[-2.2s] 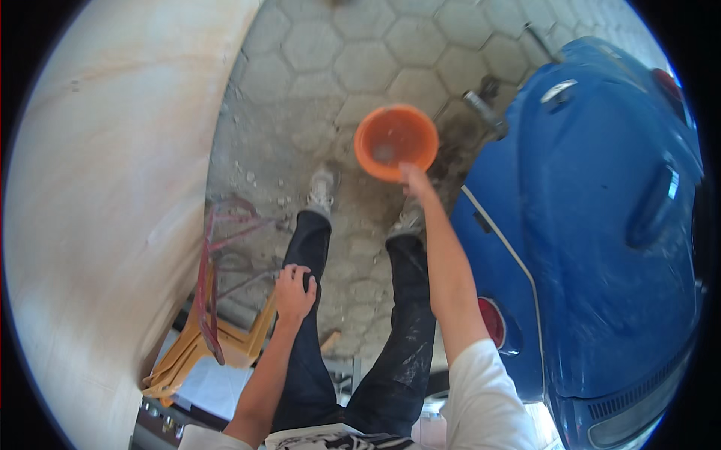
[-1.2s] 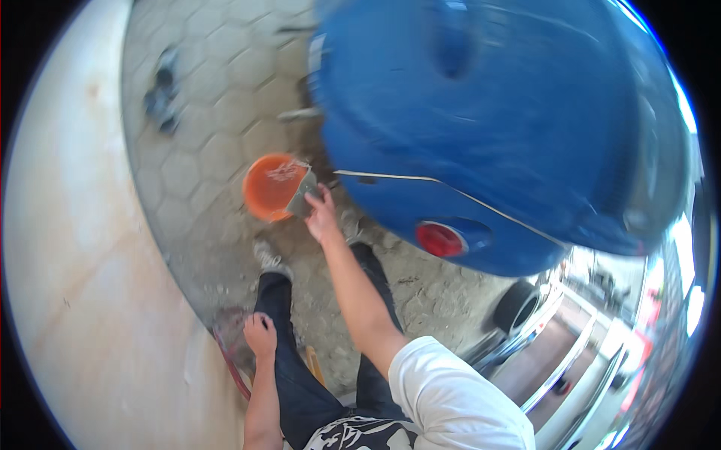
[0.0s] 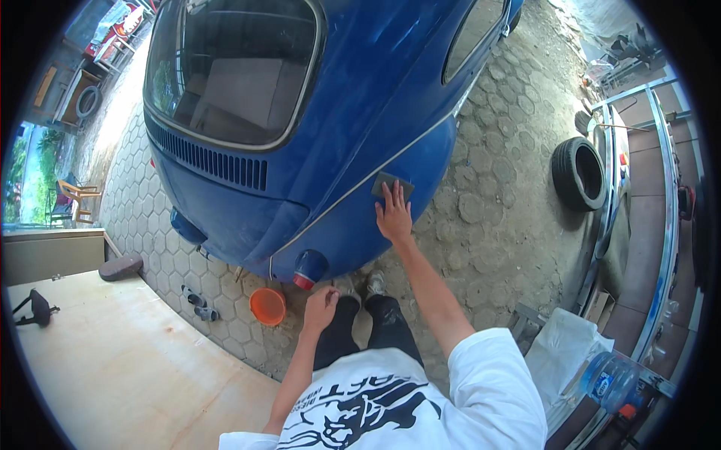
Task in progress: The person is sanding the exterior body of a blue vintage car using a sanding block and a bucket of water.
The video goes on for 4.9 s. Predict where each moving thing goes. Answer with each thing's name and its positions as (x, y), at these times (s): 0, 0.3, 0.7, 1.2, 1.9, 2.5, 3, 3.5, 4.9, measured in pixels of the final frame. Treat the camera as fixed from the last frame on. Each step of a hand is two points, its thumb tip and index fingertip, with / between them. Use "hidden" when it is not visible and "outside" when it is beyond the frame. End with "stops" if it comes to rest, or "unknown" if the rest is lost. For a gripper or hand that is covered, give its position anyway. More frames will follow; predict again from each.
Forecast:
gray sandpaper pad: (393, 188) (397, 181) (396, 182) (401, 176) (408, 159) (407, 162) (406, 163) (408, 163) (415, 162)
left hand: (336, 292)/(337, 290) (312, 275)/(315, 273) (368, 318)/(372, 311) (365, 297)/(366, 296) (437, 247)/(441, 244) (429, 253)/(421, 250) (422, 258)/(415, 253) (437, 246)/(437, 238) (361, 241)/(361, 236)
right hand: (379, 202)/(387, 181) (381, 191)/(392, 171) (386, 194)/(393, 173) (391, 189)/(396, 169) (403, 177)/(400, 155) unknown

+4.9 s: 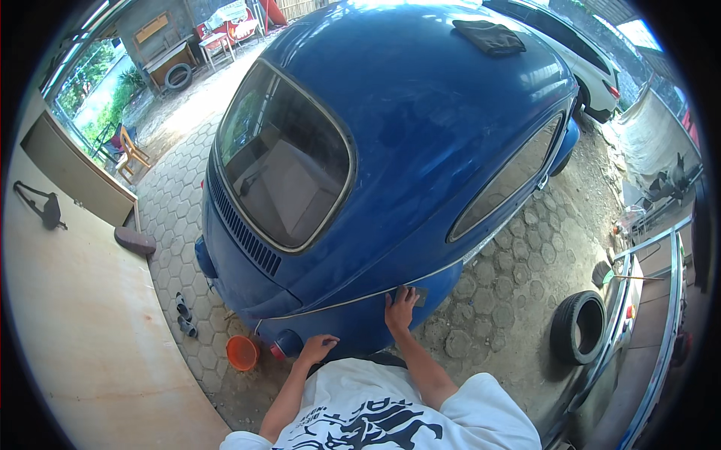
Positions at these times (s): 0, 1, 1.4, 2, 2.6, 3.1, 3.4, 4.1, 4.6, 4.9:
gray sandpaper pad: (410, 297) (424, 293) hidden hidden hidden hidden hidden hidden hidden hidden
left hand: (337, 344)/(339, 340) (376, 317)/(389, 302) (377, 326)/(390, 308) (374, 326)/(388, 309) (375, 322)/(388, 303) (315, 318)/(303, 318) (317, 317)/(307, 322) (316, 323)/(307, 327) stops
right hand: (392, 295)/(409, 285) (408, 292)/(418, 287) (429, 288)/(442, 286) (428, 290)/(440, 289) unknown

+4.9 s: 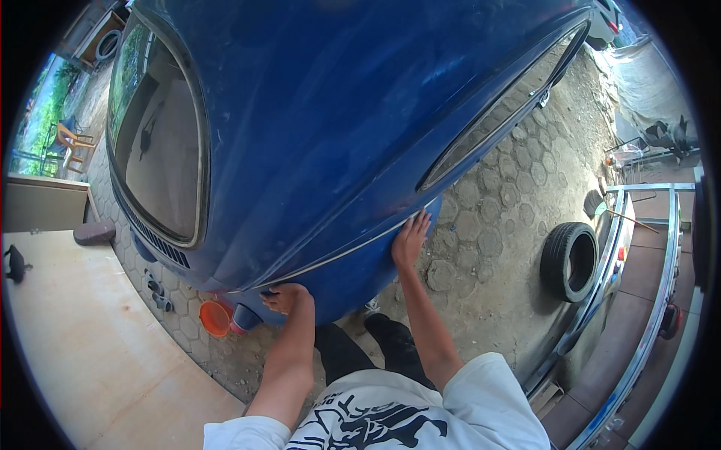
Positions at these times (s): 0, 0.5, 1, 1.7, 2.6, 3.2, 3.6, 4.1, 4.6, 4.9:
gray sandpaper pad: hidden (393, 245) (415, 227) hidden hidden hidden hidden hidden (401, 252) (370, 260)
right hand: (400, 226)/(415, 214) (387, 238)/(404, 225) (399, 225)/(417, 216) (404, 239)/(419, 230) (421, 221)/(435, 212) (422, 221)/(432, 212) (426, 219)/(434, 214) (406, 228)/(420, 219) (395, 248)/(412, 236) (365, 253)/(389, 242)

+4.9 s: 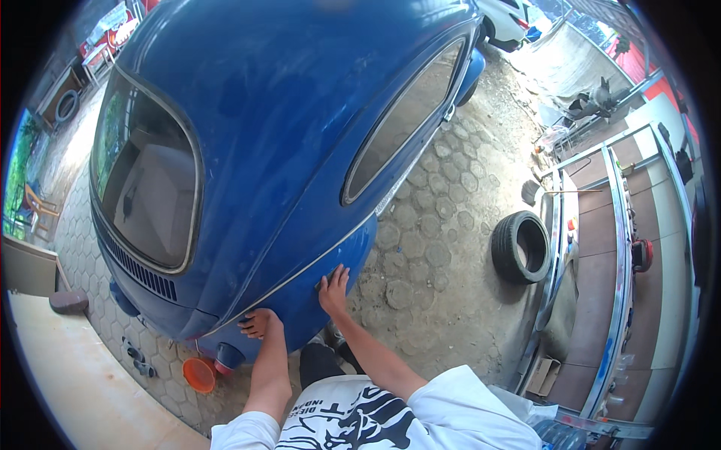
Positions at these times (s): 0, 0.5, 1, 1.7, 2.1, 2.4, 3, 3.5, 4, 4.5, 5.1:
gray sandpaper pad: (329, 282) hidden hidden hidden hidden hidden hidden (361, 243) hidden hidden hidden
left hand: (245, 315)/(237, 324) (262, 308)/(249, 308) (268, 304)/(256, 310) (259, 315)/(250, 325) (267, 292)/(251, 303) (280, 287)/(262, 297) (271, 299)/(254, 311) (272, 299)/(254, 310) unknown
right hand: (323, 277)/(343, 264) (323, 267)/(341, 254) (343, 249)/(359, 239) (371, 232)/(378, 230) (347, 242)/(356, 237) (370, 226)/(375, 226) (357, 239)/(363, 234) (358, 238)/(364, 230) (371, 223)/(375, 221) (360, 236)/(365, 231) (367, 229)/(371, 222)

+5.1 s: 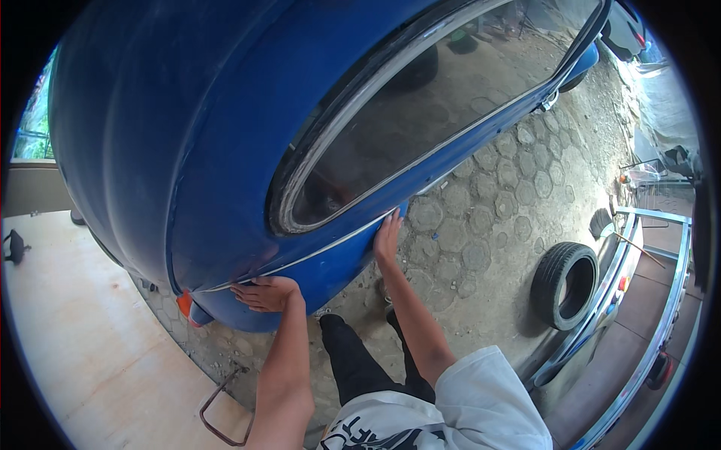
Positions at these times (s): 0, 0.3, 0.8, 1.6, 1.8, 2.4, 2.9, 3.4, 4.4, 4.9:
gray sandpaper pad: hidden hidden (363, 244) hidden hidden hidden (356, 232) (385, 222) (362, 251) (325, 262)
right hand: (382, 221)/(393, 210) (381, 233)/(393, 220) (360, 241)/(375, 224) (373, 240)/(387, 229) (371, 237)/(386, 226) (389, 228)/(394, 230) (360, 231)/(373, 226) (386, 215)/(391, 215) (352, 255)/(369, 235) (325, 285)/(312, 263)

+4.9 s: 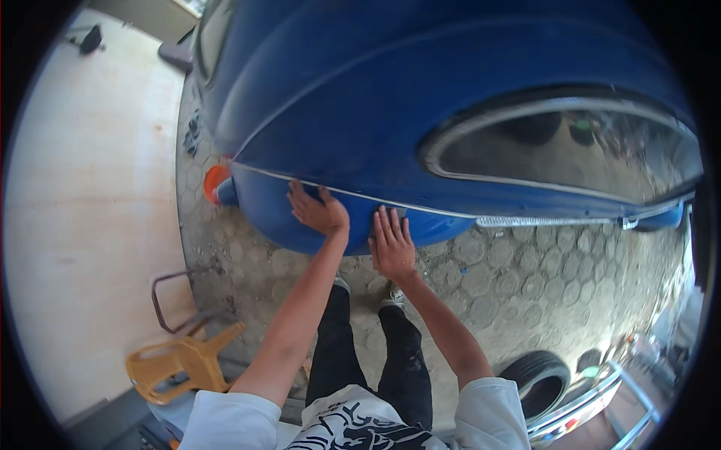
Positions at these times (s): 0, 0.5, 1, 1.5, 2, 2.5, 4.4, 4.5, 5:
gray sandpaper pad: (389, 219) (313, 190) (268, 168) (279, 175) (262, 168) (287, 188) (245, 188) (230, 187) (264, 192)
left hand: (314, 188)/(288, 184) (268, 214)/(265, 212) (275, 209)/(270, 206) (282, 213)/(276, 208) (280, 211)/(274, 206) (280, 211)/(275, 207) (240, 190)/(236, 187) (230, 190)/(227, 188) (277, 194)/(269, 184)
right hand: (374, 240)/(377, 213) (313, 216)/(299, 189) (270, 188)/(262, 170) (282, 191)/(272, 169) (262, 187)/(255, 166) (293, 206)/(280, 186) (300, 200)/(301, 191) stops

